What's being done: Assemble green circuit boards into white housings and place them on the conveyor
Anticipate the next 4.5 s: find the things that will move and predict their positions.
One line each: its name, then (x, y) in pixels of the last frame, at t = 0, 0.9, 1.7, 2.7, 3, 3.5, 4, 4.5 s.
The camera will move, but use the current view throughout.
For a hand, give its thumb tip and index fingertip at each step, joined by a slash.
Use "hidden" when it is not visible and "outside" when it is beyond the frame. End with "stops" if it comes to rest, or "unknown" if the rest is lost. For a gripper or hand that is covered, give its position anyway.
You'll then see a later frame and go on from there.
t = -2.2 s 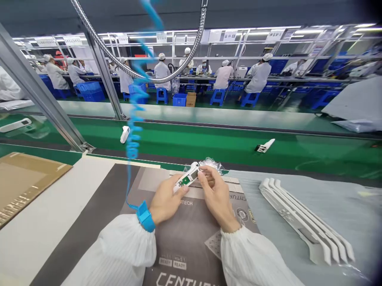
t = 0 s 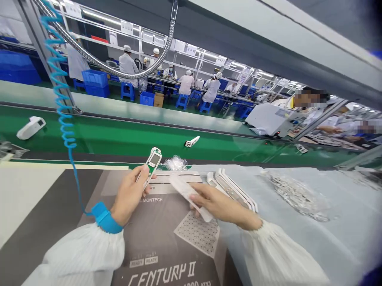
white housing with green circuit board: (150, 165) (166, 179) (168, 174) (164, 182) (168, 181) (129, 157) (21, 129) (21, 129)
white housing with green circuit board: (192, 141) (192, 141) (192, 141) (192, 141) (192, 141) (192, 141) (192, 141) (135, 135)
white plastic cover: (191, 197) (166, 183) (169, 176) (163, 182) (167, 182) (129, 157) (21, 129) (21, 129)
left hand: (149, 166)/(153, 175) (153, 186)/(156, 178) (164, 183)/(157, 176) (158, 170)/(163, 189) (165, 173)/(164, 193) (131, 154)/(130, 156) (126, 134)/(121, 131) (134, 133)/(124, 123)
right hand: (191, 192)/(188, 198) (168, 187)/(169, 171) (178, 166)/(168, 169) (171, 172)/(167, 166) (171, 174)/(169, 168) (168, 174)/(169, 167) (164, 176)/(165, 172) (165, 176)/(165, 173)

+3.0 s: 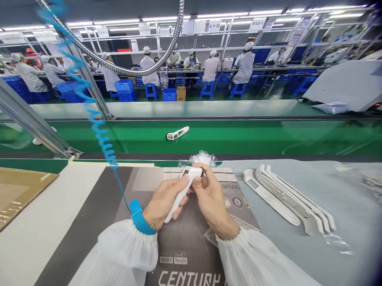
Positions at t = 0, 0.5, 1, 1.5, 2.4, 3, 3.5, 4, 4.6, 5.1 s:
white housing with green circuit board: (183, 191) (149, 158) (62, 140) stops
white housing with green circuit board: (178, 133) (178, 133) (178, 133) (152, 133) (156, 176) (160, 185) (160, 181) (174, 174) (208, 200) (193, 183)
white plastic cover: (180, 192) (149, 158) (62, 140) stops
white plastic cover: (271, 199) (271, 199) (271, 199) (271, 199) (271, 199) (252, 196) (239, 194) (169, 181) (204, 205) (191, 187)
left hand: (187, 173)/(189, 195) (154, 154)/(153, 156) (149, 134)/(145, 132) (155, 133)/(146, 125) (167, 179)/(169, 170) (173, 175)/(172, 169) (170, 170)/(173, 165) (179, 181)/(180, 172) (206, 207)/(198, 189) (196, 195)/(187, 189)
right hand: (195, 176)/(193, 168) (191, 174)/(193, 166) (189, 176)/(190, 171) (190, 176)/(190, 172) (185, 183)/(183, 189) (239, 169)/(235, 168) (240, 163)/(239, 166) (183, 177)/(179, 172) (199, 166)/(192, 171) (206, 161)/(194, 176)

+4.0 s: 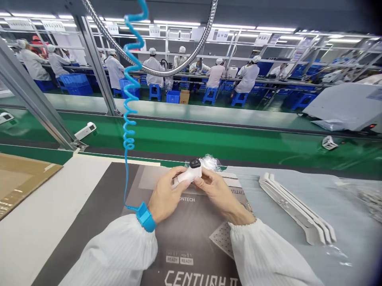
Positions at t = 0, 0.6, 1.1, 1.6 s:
white housing with green circuit board: (187, 173) (220, 201) (205, 184) (190, 184)
white plastic cover: (187, 179) (223, 205) (209, 186) (192, 185)
left hand: (189, 181)/(189, 172) (214, 208)/(205, 190) (204, 195)/(193, 190) (198, 185)/(195, 171)
right hand: (194, 177)/(188, 172) (211, 167)/(202, 172) (217, 164)/(205, 177) (200, 173)/(188, 175)

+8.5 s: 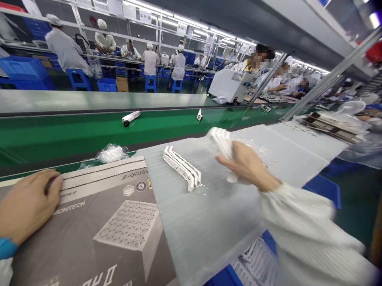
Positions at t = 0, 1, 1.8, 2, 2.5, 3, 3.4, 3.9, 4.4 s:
white housing with green circuit board: (131, 118) (131, 118) (131, 118) (131, 118) (131, 118) (92, 124) (135, 156) (129, 161) (113, 163)
bunch of white plastic covers: (224, 149) (189, 158) stops
left hand: (63, 179)/(61, 177) (60, 180)/(68, 174) (63, 180)/(68, 174) (63, 180)/(68, 174) (46, 170)/(55, 171) (82, 124)/(77, 123) (82, 160)/(90, 150) (78, 184)/(87, 184) (64, 180)/(74, 180)
right hand: (218, 158)/(227, 155) (38, 202)/(50, 187) (63, 198)/(71, 178) (63, 196)/(71, 178) (88, 164)/(115, 151) (85, 162)/(89, 160) (92, 154)/(78, 164) (81, 174)/(92, 158) (84, 179)/(87, 183)

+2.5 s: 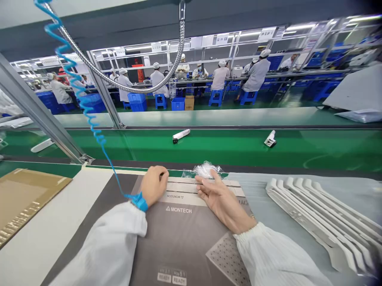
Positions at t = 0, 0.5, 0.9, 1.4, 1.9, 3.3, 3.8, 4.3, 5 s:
white housing with green circuit board: (181, 136) (179, 133) (214, 177) (188, 196) (175, 187) (161, 178) (158, 178) (159, 176) (190, 195)
white plastic cover: hidden hidden hidden hidden hidden (284, 207) (284, 207) (288, 216) (192, 203)
left hand: (166, 171)/(168, 173) (179, 137)/(176, 136) (199, 174)/(202, 166) (192, 194)/(195, 195) (181, 185)/(184, 187) (173, 174)/(176, 181) (176, 175)/(177, 175) (168, 167)/(173, 173) (189, 201)/(190, 191)
right hand: (203, 179)/(210, 168) (202, 177)/(198, 174) (208, 171)/(194, 177) (199, 186)/(202, 173) (197, 191)/(198, 195) (295, 215)/(301, 224) (305, 226)/(312, 233) (299, 225)/(302, 228) (200, 203)/(199, 184)

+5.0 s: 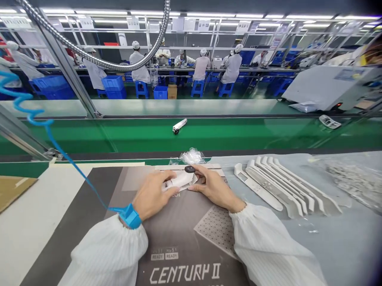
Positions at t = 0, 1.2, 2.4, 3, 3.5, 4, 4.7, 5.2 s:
white housing with green circuit board: (180, 179) (177, 178) (103, 133) stops
white housing with green circuit board: (180, 126) (180, 126) (148, 127) (186, 184) (182, 175) (158, 160) (161, 164) (177, 169)
white plastic cover: (181, 187) (176, 181) (103, 133) stops
white plastic cover: (258, 189) (258, 189) (258, 189) (258, 189) (258, 189) (258, 189) (217, 176) (175, 174)
left hand: (178, 185)/(178, 176) (189, 181)/(186, 166) (153, 133)/(150, 131) (181, 173)/(179, 167) (170, 178)/(178, 172) (156, 163)/(153, 162) (160, 161)/(164, 161) (178, 177)/(179, 167)
right hand: (188, 186)/(186, 169) (190, 167)/(179, 167) (187, 165)/(182, 166) (188, 166)/(186, 160) (189, 170)/(188, 166) (196, 154)/(196, 158) (219, 154)/(219, 156) (184, 167)/(182, 161)

